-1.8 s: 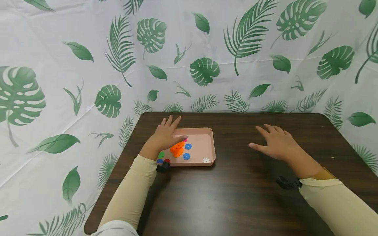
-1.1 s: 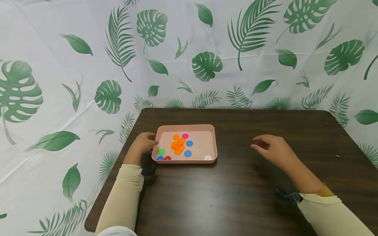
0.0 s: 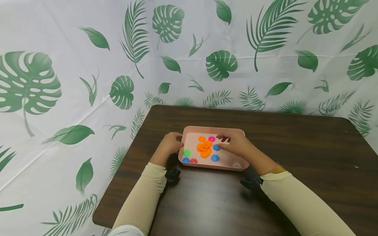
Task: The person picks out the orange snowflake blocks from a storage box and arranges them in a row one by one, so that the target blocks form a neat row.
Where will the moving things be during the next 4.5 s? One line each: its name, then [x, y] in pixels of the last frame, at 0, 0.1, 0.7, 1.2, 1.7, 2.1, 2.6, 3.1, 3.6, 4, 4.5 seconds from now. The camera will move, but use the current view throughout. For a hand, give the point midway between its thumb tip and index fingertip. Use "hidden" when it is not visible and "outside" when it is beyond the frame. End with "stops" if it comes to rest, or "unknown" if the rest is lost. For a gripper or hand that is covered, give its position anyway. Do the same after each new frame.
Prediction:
orange snowflake block: hidden hidden [209, 142] [208, 142] [219, 133] [260, 133] [281, 147] [281, 150] stops
right hand: [218, 142] [215, 143] [209, 145] [208, 146] [221, 135] [262, 135] [282, 148] [282, 151] [279, 148] [255, 134] [224, 133]

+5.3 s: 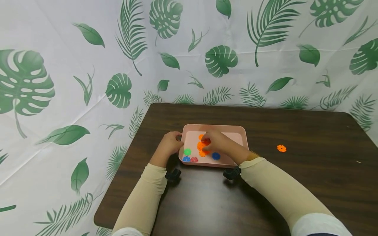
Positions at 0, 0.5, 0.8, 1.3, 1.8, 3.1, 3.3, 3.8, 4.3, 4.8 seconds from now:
orange snowflake block: [206, 143] [206, 143] [206, 142] [220, 130] [278, 126] [293, 149] stops
right hand: [204, 146] [204, 147] [204, 146] [222, 132] [278, 128] [293, 151] [294, 151] [294, 150] [295, 151] [284, 137]

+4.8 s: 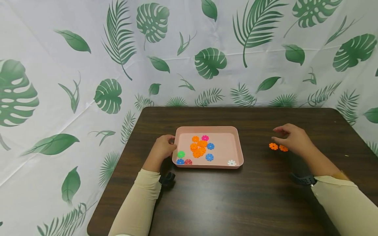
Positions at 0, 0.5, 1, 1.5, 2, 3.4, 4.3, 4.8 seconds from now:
orange snowflake block: hidden hidden hidden [202, 143] [203, 143] [205, 140] [242, 123] [285, 131]
right hand: [274, 135] [241, 128] [214, 135] [205, 143] [204, 145] [206, 143] [244, 125] [286, 133]

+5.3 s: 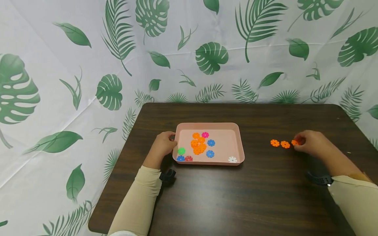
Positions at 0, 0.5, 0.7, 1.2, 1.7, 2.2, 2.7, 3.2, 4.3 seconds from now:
right hand: [297, 144] [297, 146] [297, 146] [296, 141] [279, 130] [244, 125] [209, 136] [198, 149] [198, 151]

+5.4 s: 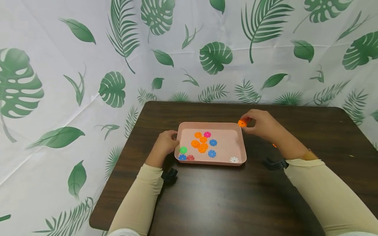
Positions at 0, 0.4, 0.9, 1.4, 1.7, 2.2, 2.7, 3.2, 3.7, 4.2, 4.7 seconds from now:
orange snowflake block: [242, 123] [265, 132] [268, 141] stops
right hand: [244, 126] [267, 133] [270, 142] [270, 143] [269, 143] [264, 137] [231, 131] [206, 143] [203, 150] stops

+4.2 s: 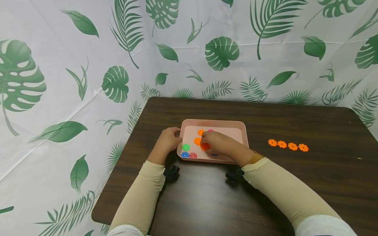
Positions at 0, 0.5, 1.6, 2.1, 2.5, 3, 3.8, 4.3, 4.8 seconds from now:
orange snowflake block: [205, 146] [205, 146] [268, 131] [311, 142] [315, 146] stops
right hand: [206, 149] [205, 148] [268, 133] [311, 144] [316, 147] [317, 148] [309, 135] [281, 124] [246, 120]

